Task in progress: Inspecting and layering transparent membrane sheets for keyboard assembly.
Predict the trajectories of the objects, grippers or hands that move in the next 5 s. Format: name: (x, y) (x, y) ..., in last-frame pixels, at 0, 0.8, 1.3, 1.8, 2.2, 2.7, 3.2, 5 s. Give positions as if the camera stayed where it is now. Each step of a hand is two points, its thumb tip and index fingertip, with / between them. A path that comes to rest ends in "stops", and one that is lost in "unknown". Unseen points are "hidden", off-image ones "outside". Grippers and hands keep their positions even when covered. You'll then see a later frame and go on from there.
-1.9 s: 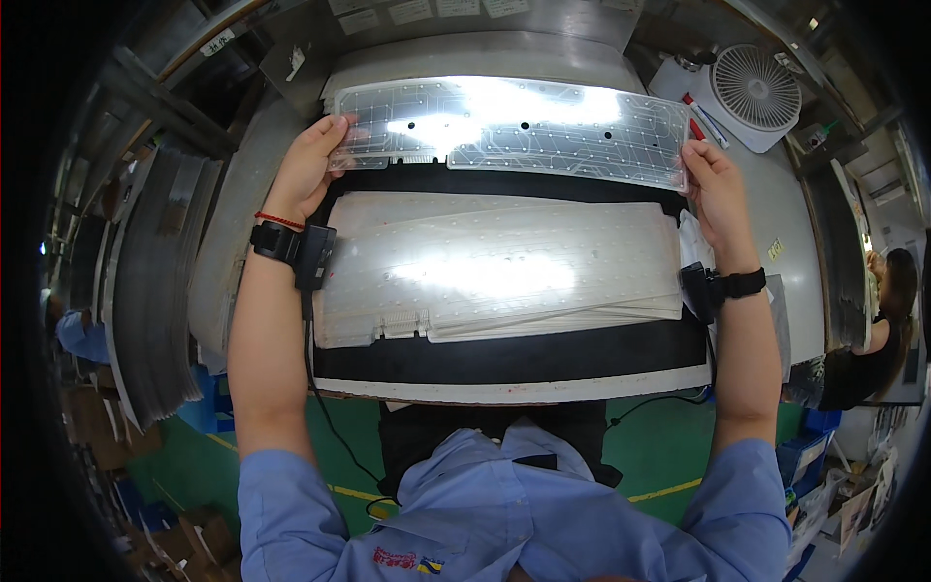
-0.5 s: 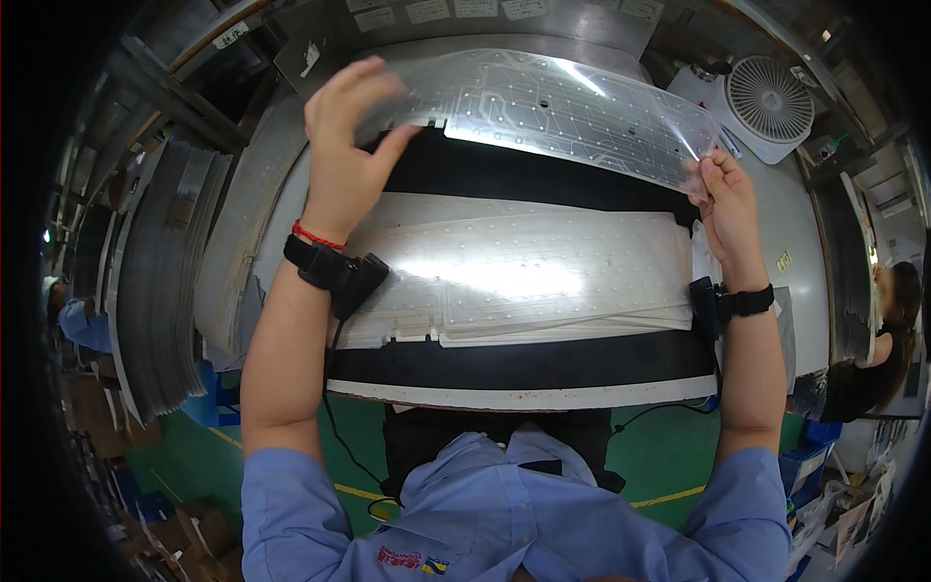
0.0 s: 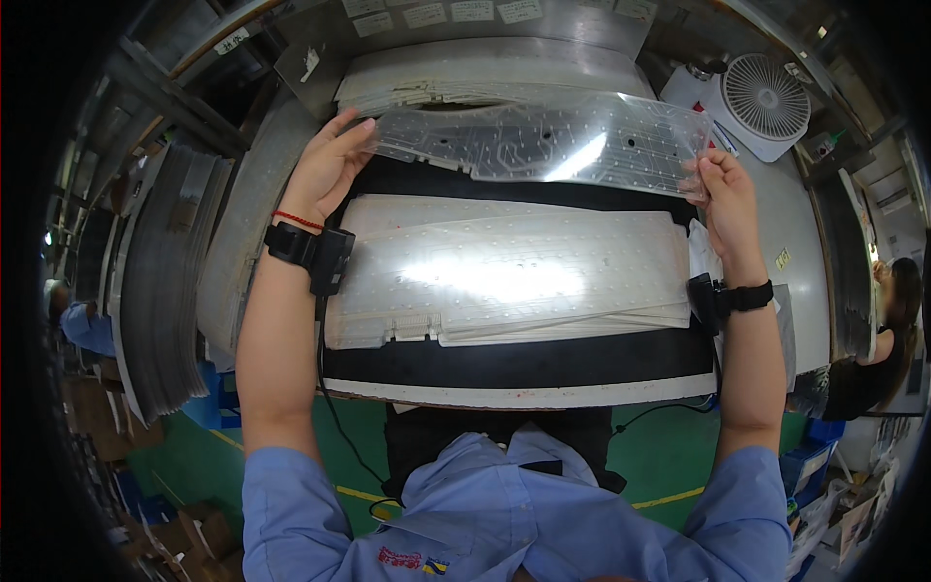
transparent keyboard membrane sheet: (535, 141) (498, 79) stops
transparent keyboard membrane sheet: (509, 271) (509, 271) (511, 266) (520, 234) (523, 217) (529, 162) (525, 154) (524, 152)
left hand: (364, 119)/(364, 112) (328, 113)/(340, 109) (334, 115)/(348, 111) (374, 133)/(393, 142) (372, 128)/(391, 136) (390, 146)/(399, 138) (386, 137)/(387, 130) (386, 134)/(375, 120)
right hand: (704, 160)/(696, 157) (698, 159)/(686, 158) (654, 225)/(652, 212) (673, 183)/(669, 185) (686, 168)/(676, 168) (696, 159)/(686, 157) stops

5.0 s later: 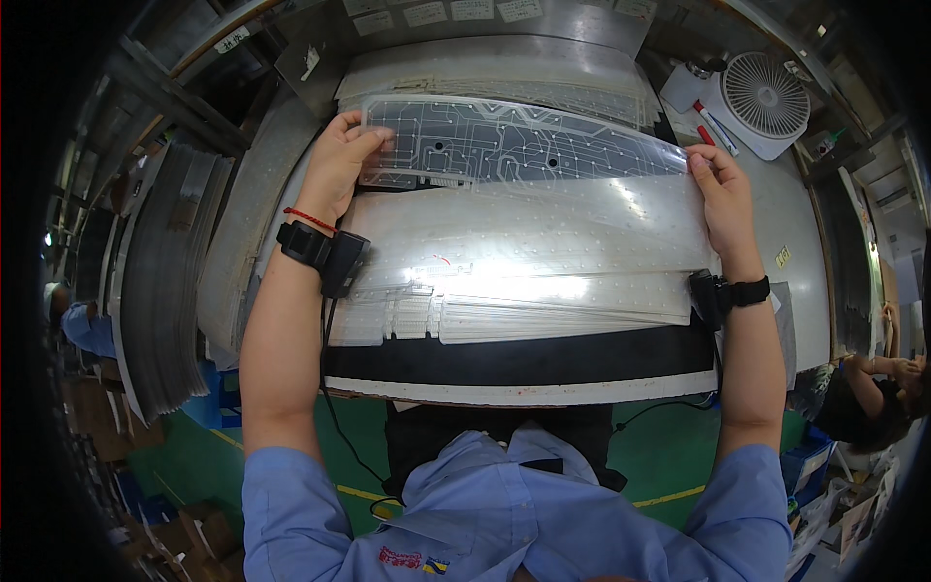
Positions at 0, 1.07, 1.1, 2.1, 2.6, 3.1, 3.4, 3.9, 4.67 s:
left hand: (387, 132)/(375, 118) (385, 126)/(387, 123) (382, 125)/(387, 123) (378, 124)/(385, 122) (362, 116)/(383, 116) (382, 123)/(391, 121) (391, 136)/(387, 121) (389, 129)/(391, 121) (375, 122)/(388, 125)

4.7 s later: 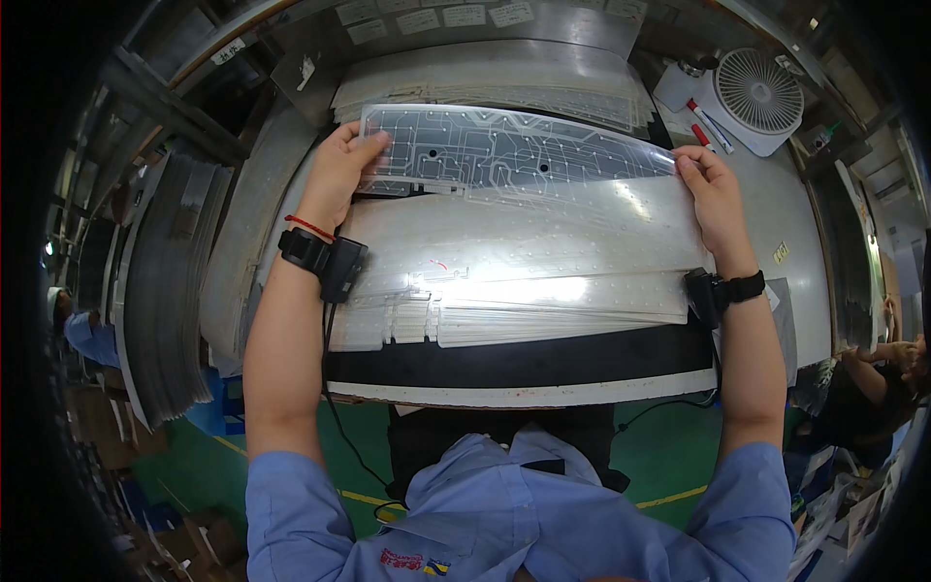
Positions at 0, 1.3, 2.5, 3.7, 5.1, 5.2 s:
transparent keyboard membrane sheet: (515, 157) (519, 153) (526, 226) (531, 247) stops
left hand: (370, 130)/(384, 133) (365, 132)/(379, 131) (399, 174)/(405, 160) (486, 223)/(475, 222) (480, 210)/(473, 210) (480, 210)/(473, 209)

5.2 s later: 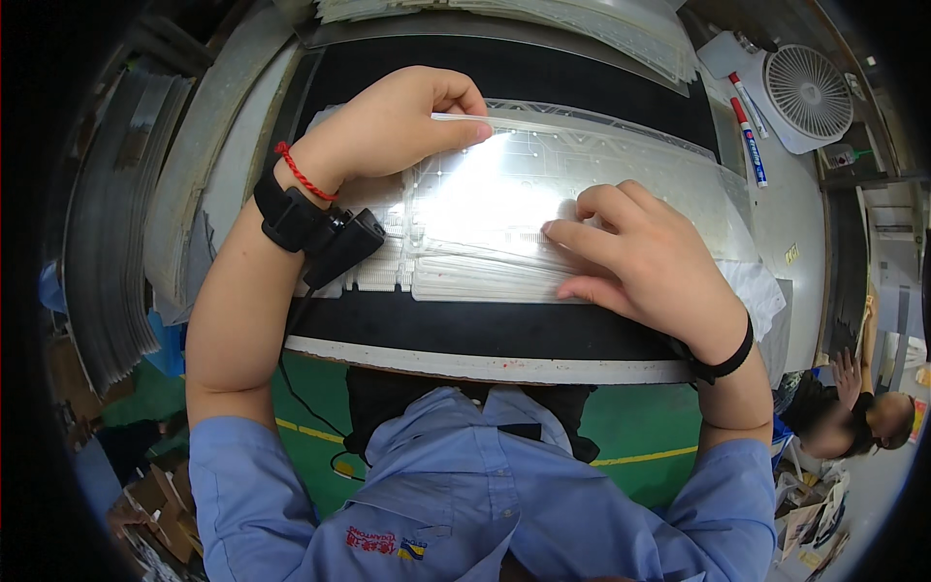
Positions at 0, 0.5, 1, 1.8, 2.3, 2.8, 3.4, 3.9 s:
right hand: (575, 286)/(567, 238) (575, 291)/(569, 241) (579, 286)/(576, 246) (582, 286)/(572, 243) (580, 290)/(573, 247) (580, 289)/(576, 246) (573, 308)/(547, 223) (591, 295)/(590, 240)

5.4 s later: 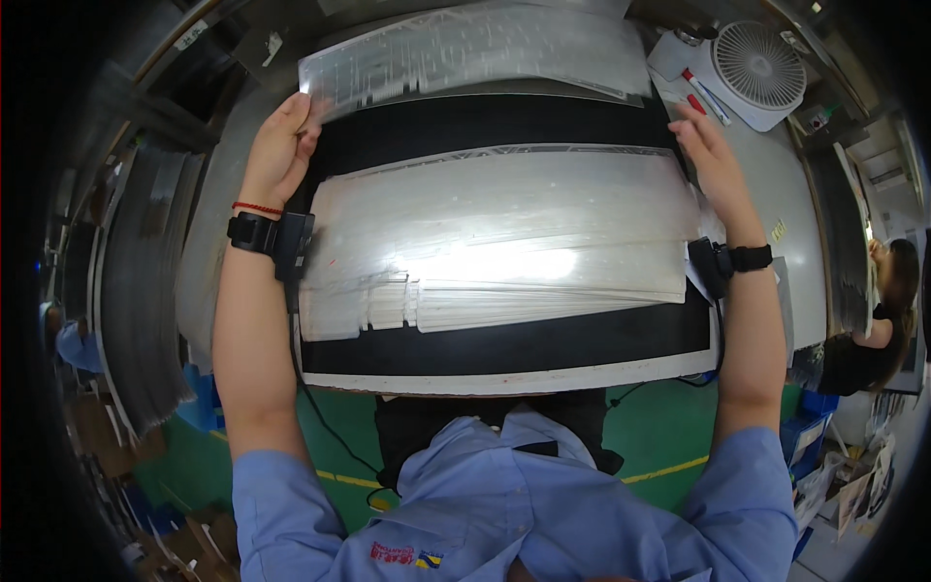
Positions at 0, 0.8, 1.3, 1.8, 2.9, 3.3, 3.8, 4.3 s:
transparent keyboard membrane sheet: (498, 204) (498, 204) (501, 208) (502, 167) (509, 120) stops
left hand: (301, 94)/(321, 90) (332, 103)/(349, 100) (329, 104)/(347, 102) (335, 102)/(356, 103) (356, 145)/(363, 126) (355, 141)/(362, 135) (351, 136)/(360, 130) (352, 132)/(360, 122)
right hand: (680, 126)/(675, 112) (654, 183)/(660, 160) (660, 180)/(662, 166) (675, 136)/(669, 127) (685, 128)/(681, 118) stops

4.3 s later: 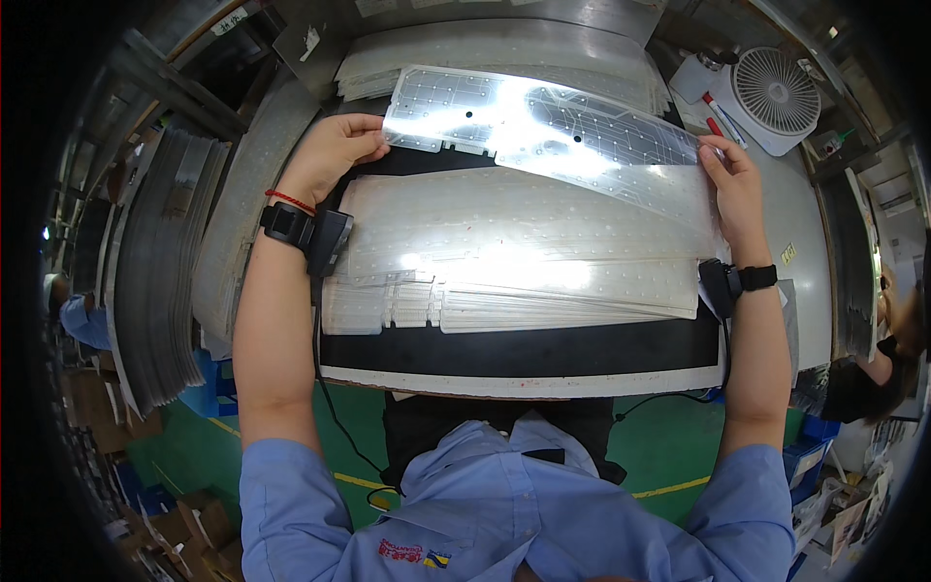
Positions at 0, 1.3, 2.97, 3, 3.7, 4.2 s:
transparent keyboard membrane sheet: (541, 131) (517, 77) (529, 52) stops
transparent keyboard membrane sheet: (521, 220) (521, 220) (541, 213) stops
left hand: (383, 134)/(390, 125) (341, 98)/(356, 94) (475, 250)/(493, 244) (475, 250)/(494, 243) (472, 213)/(477, 209) (502, 244)/(479, 225)

